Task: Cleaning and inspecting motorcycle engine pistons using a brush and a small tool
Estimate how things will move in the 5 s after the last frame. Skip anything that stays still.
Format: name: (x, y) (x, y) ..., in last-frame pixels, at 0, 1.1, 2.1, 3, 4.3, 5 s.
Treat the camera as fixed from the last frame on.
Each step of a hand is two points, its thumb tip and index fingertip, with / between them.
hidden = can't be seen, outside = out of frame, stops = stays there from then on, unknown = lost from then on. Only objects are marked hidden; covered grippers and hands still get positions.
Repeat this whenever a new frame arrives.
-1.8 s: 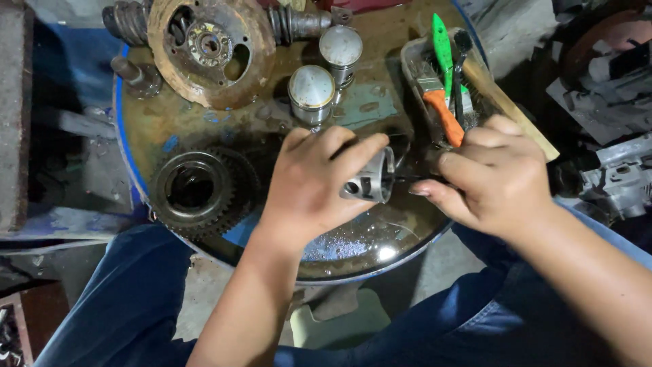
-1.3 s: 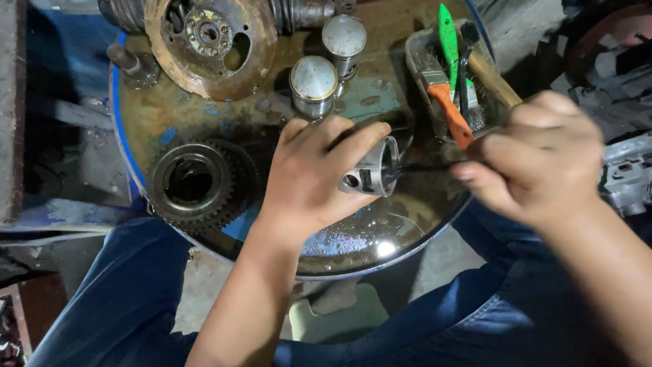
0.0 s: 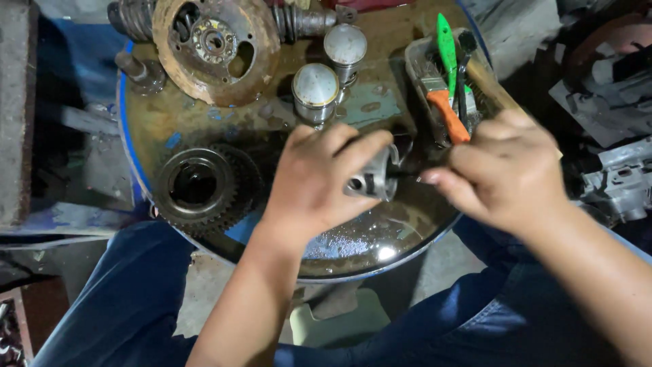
black wire brush with a bent neck: (415, 174) (421, 167) (413, 172) (423, 175) (440, 164) (435, 163)
left hand: (385, 195)/(385, 136) (375, 193)/(375, 128) (387, 195)/(384, 131) (392, 204)/(400, 142) (384, 192)/(383, 133) (374, 196)/(378, 132)
right hand: (426, 176)/(467, 174) (437, 162)/(477, 169) (428, 169)/(469, 173) (435, 162)/(463, 177) (463, 144)/(504, 176) (459, 145)/(493, 164)

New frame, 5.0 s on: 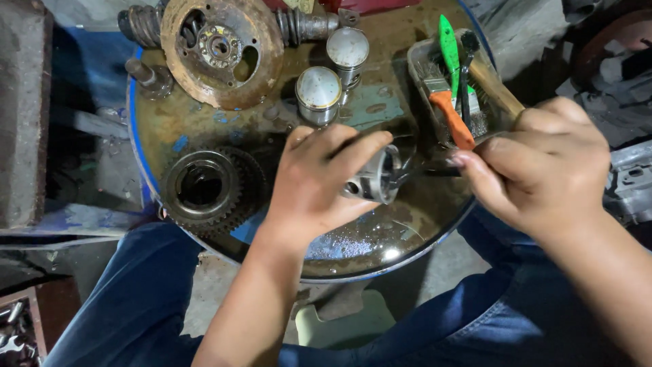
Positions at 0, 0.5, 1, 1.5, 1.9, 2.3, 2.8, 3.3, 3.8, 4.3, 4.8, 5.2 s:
silver metal piston: (371, 175) (383, 183) (379, 176) (391, 173) (412, 213) (412, 247) (437, 243) (406, 210) (382, 174) (370, 172) (360, 166) (363, 167)
black wire brush with a bent neck: (438, 167) (414, 178) (429, 177) (460, 171) (472, 205) (471, 244) (502, 214) (475, 196) (428, 157) (414, 152) (425, 143) (417, 151)
left hand: (378, 200)/(381, 138) (396, 203)/(400, 148) (392, 199)/(395, 137) (384, 204)/(404, 134) (409, 250)/(441, 171) (404, 268)/(446, 202) (424, 274)/(456, 202) (409, 245)/(426, 166) (388, 201)/(399, 137) (377, 204)/(376, 132) (365, 194)/(366, 126) (365, 199)/(368, 126)
right hand: (461, 150)/(496, 169) (418, 174)/(454, 175) (442, 168)/(483, 179) (475, 149)/(521, 160) (479, 198)/(538, 199) (481, 240)/(552, 238) (512, 185)/(575, 215) (484, 168)/(532, 187) (432, 137)/(467, 152) (424, 140)/(461, 160) (440, 118)/(470, 143) (427, 131)/(464, 156)

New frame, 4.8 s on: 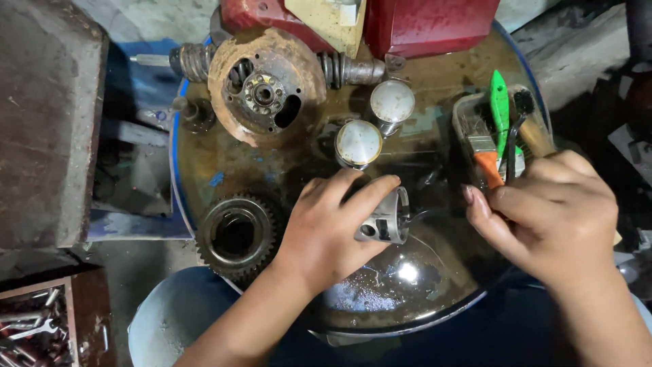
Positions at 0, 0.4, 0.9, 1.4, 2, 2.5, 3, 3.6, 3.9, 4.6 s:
black wire brush with a bent neck: (451, 208) (442, 214) (421, 221) (441, 220) (436, 217) (424, 224) (435, 223) (432, 219) (431, 215) (436, 216)
left hand: (383, 244)/(392, 180) (383, 247)/(394, 180) (379, 251)/(383, 186) (382, 256)/(380, 191) (380, 245)/(370, 191) (383, 253)/(376, 195) (384, 241)/(372, 195) (387, 240)/(376, 196) (383, 249)/(375, 194) (375, 249)/(374, 191)
right hand: (469, 187)/(498, 215) (454, 198)/(490, 227) (428, 211)/(467, 234) (452, 195)/(499, 232) (446, 198)/(484, 230) (434, 209)/(472, 237) (448, 214)/(491, 239) (443, 213)/(473, 230) (441, 210)/(480, 223) (449, 203)/(484, 226)

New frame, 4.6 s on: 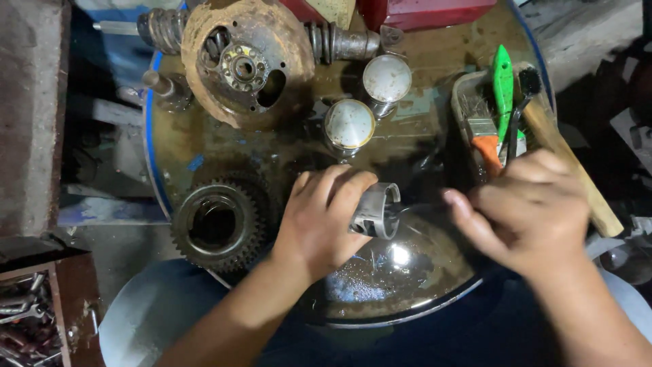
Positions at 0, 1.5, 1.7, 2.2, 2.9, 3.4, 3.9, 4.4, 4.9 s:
silver metal piston: (375, 211) (375, 215) (371, 211) (360, 197) (353, 191) (359, 196) stops
black wire brush with a bent neck: (436, 205) (432, 210) (451, 207) (476, 166) (491, 144) (496, 131) (478, 144) (455, 152) (557, 103)
left hand: (372, 238)/(371, 178) (368, 236)/(373, 181) (367, 230)/(367, 176) (378, 213)/(357, 170) (384, 215)/(357, 156) (392, 226)/(370, 166) stops
right hand: (450, 192)/(487, 216) (428, 205)/(466, 219) (453, 195)/(492, 217) (509, 152)/(523, 181) (530, 151)/(526, 168) (535, 147)/(538, 159) (507, 160)/(511, 161) (479, 166)/(480, 150) (574, 109)/(575, 112)

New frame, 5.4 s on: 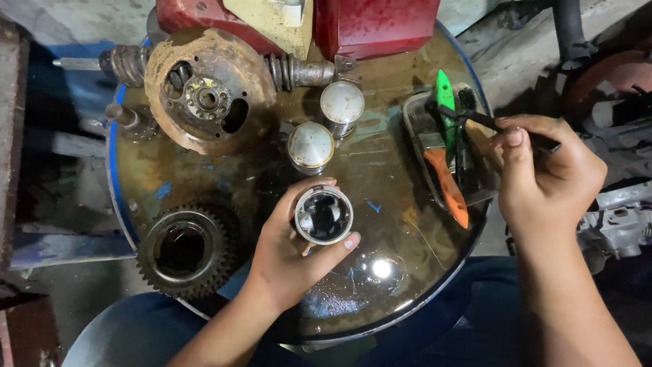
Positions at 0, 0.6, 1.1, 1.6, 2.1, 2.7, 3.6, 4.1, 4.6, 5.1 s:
silver metal piston: (323, 215) (320, 217) (320, 221) (315, 218) (316, 212) (318, 208) (331, 217) (338, 224) (333, 223) (338, 227)
black wire brush with a bent neck: (489, 123) (485, 137) (470, 153) (453, 149) stops
orange-handled paintbrush: (441, 169) (441, 169) (441, 169) (445, 166) (476, 160) (490, 144) (468, 152) (462, 157) (475, 151) (466, 160)
left hand: (355, 238)/(332, 187) (351, 241)/(328, 189) (352, 246)/(326, 190) (348, 243)/(325, 189) (350, 234)/(322, 182) (350, 228)/(322, 178) (359, 236)/(338, 186) (364, 245)/(347, 190) (359, 245)/(340, 189) (362, 248)/(345, 194)
right hand: (521, 124)/(504, 129) (492, 141)/(483, 145) (439, 206)/(450, 172) (448, 200)/(446, 175) (482, 164)/(481, 148) (509, 147)/(496, 144) (468, 152)/(470, 151) (461, 155)/(460, 152) (478, 152)/(469, 147) (466, 159)/(460, 157)

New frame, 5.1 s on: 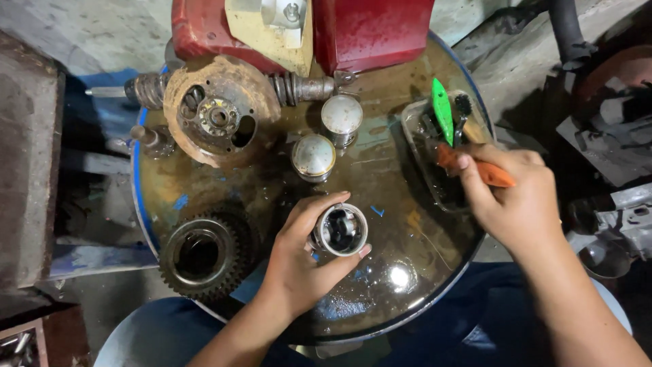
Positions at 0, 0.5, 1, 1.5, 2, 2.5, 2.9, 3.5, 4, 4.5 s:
orange-handled paintbrush: (461, 162) (478, 195) (443, 236) (440, 238) (441, 239) (440, 240) (441, 240) (443, 229) (463, 161) (470, 160)
left hand: (364, 250)/(346, 198) (367, 247)/(348, 199) (372, 248)/(359, 205) (372, 247)/(360, 202) (374, 249)/(361, 203) (372, 249)/(357, 203) (373, 249)/(357, 203) (372, 247)/(352, 202) stops
right hand: (463, 161)/(457, 160) (529, 195)/(496, 188) (491, 259)/(450, 234) (488, 263)/(447, 235) (492, 265)/(448, 238) (489, 267)/(448, 240) (490, 267)/(448, 238) (484, 243)/(449, 224) (462, 169)/(458, 159) (479, 150)/(472, 163)

